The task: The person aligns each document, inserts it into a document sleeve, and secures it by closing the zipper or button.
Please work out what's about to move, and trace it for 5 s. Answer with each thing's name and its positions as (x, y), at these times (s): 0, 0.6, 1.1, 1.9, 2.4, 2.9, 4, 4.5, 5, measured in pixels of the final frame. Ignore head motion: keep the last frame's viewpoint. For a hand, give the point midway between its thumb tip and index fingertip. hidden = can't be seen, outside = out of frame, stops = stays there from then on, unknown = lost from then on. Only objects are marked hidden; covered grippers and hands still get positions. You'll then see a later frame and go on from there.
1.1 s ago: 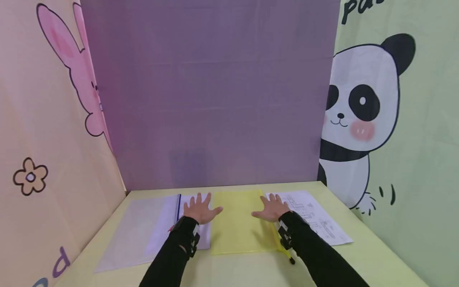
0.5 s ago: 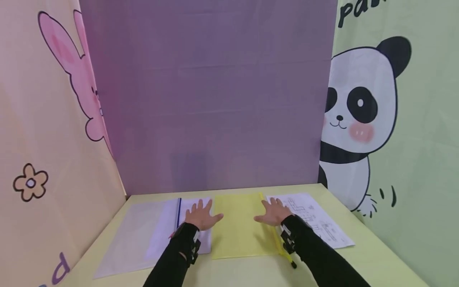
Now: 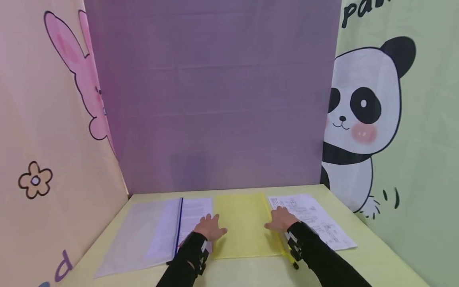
left hand: (223, 223) (234, 237) (237, 240) (253, 245) (251, 246) (247, 247) (248, 249) (246, 254) (246, 254)
right hand: (270, 223) (271, 232) (271, 233) (273, 242) (278, 267) (282, 269) (260, 269) (256, 275) (256, 276)

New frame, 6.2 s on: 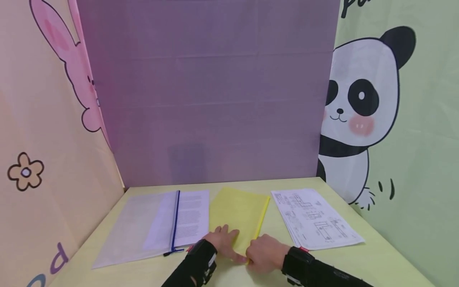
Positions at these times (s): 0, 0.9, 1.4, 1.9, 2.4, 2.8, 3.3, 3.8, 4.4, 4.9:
right hand: (253, 263) (255, 260) (257, 257) (258, 252) (259, 248) (260, 247) (261, 244) (261, 240) (261, 240) (255, 247)

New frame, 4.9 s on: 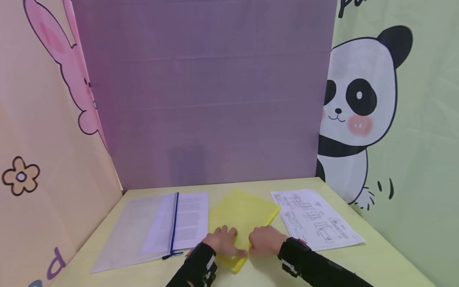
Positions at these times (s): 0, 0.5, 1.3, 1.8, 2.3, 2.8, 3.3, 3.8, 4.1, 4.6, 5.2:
right hand: (254, 249) (248, 258) (250, 255) (253, 254) (258, 249) (259, 249) (262, 248) (266, 246) (266, 245) (267, 244) (269, 242)

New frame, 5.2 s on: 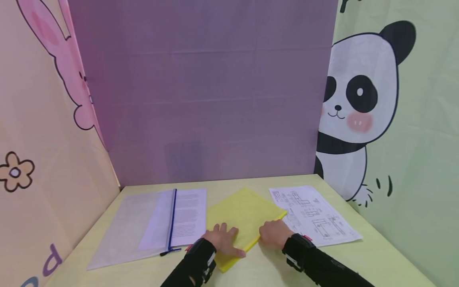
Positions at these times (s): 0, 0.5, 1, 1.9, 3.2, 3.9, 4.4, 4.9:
right hand: (267, 239) (269, 237) (269, 237) (271, 236) (275, 230) (277, 229) stops

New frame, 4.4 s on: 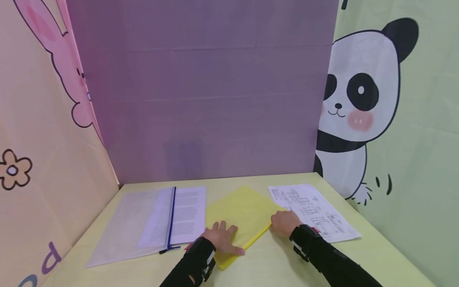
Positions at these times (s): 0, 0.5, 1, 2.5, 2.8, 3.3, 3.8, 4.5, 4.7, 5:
right hand: (277, 227) (279, 225) (280, 224) (284, 220) (285, 220) (287, 219) (289, 218) stops

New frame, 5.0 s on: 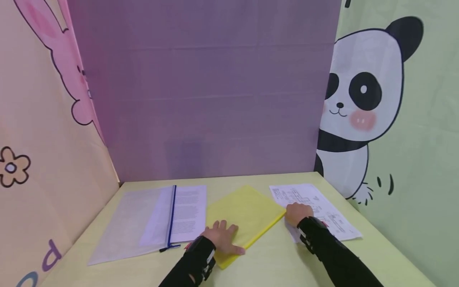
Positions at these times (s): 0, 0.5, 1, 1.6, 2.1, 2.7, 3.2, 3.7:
right hand: (293, 217) (282, 214) (252, 234) (248, 241) (251, 238) (261, 232) (266, 231) (259, 235)

